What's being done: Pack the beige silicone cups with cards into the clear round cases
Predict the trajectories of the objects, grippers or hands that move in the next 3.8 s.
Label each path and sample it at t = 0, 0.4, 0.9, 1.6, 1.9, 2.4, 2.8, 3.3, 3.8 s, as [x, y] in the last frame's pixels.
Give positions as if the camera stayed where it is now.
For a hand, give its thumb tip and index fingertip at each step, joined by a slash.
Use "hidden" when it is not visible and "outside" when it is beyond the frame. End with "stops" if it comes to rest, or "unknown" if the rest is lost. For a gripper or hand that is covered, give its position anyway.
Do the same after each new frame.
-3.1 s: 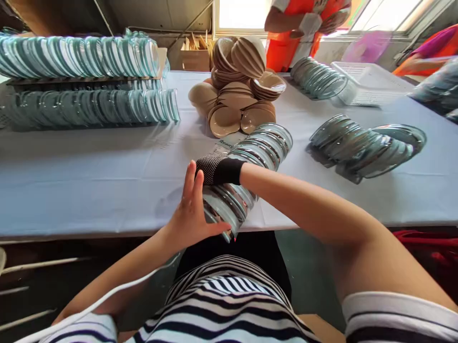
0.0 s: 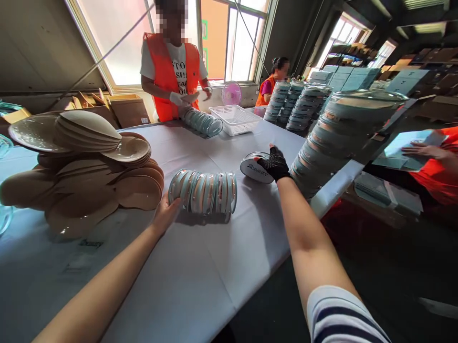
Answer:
shorter stack of filled clear round cases: [203, 191] [203, 193] [211, 216] outside outside outside outside outside outside
small bunch of clear cases with printed cards: [256, 167] [249, 180] hidden hidden hidden hidden hidden hidden hidden
left hand: [180, 198]/[179, 190] [184, 200]/[180, 188] [170, 251]/[181, 231] unknown
right hand: [256, 160]/[269, 147] [247, 182]/[261, 171] unknown

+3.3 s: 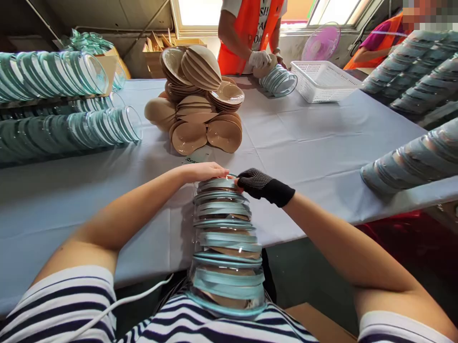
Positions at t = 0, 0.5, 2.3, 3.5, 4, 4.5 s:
shorter stack of filled clear round cases: [225, 243] [224, 245] [223, 241] [227, 237] [224, 241] [218, 236]
left hand: [233, 175]/[226, 186] [233, 178]/[236, 176] [231, 190]/[236, 184] [231, 222]/[237, 191] [233, 216]/[239, 194] [230, 230]/[241, 200]

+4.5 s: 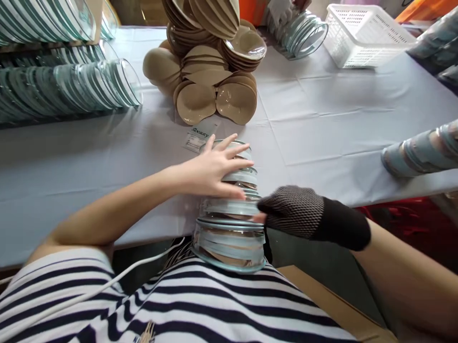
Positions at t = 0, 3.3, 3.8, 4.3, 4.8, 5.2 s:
shorter stack of filled clear round cases: [229, 208] [243, 151] [319, 139] [321, 137] [313, 134] [335, 138]
left hand: [243, 203]/[255, 174] [189, 162]/[206, 158] [284, 173]/[273, 127] [294, 174]/[281, 116] [289, 171]/[275, 120] [297, 170]/[289, 113]
right hand: [249, 222]/[255, 220] [310, 129]/[305, 99] [332, 145]/[352, 101] [300, 177]/[334, 135] [297, 177]/[334, 139] [303, 176]/[344, 147]

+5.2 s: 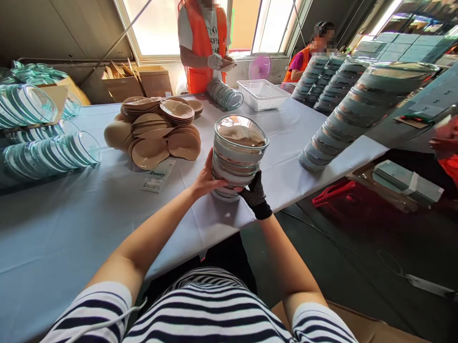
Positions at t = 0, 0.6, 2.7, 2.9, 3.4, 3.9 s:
shorter stack of filled clear round cases: [237, 156] [240, 155] [340, 90] stops
small bunch of filled clear round cases: hidden hidden [391, 82] [384, 84] outside [322, 93]
left hand: [227, 184]/[211, 146] [232, 181]/[216, 145] [376, 111]/[352, 86] [365, 118]/[337, 98] [393, 90]/[357, 88] [307, 75]/[304, 96]
right hand: [234, 187]/[254, 160] [235, 182]/[256, 157] [386, 88]/[380, 79] [390, 87]/[379, 81] outside [318, 120]/[310, 104]

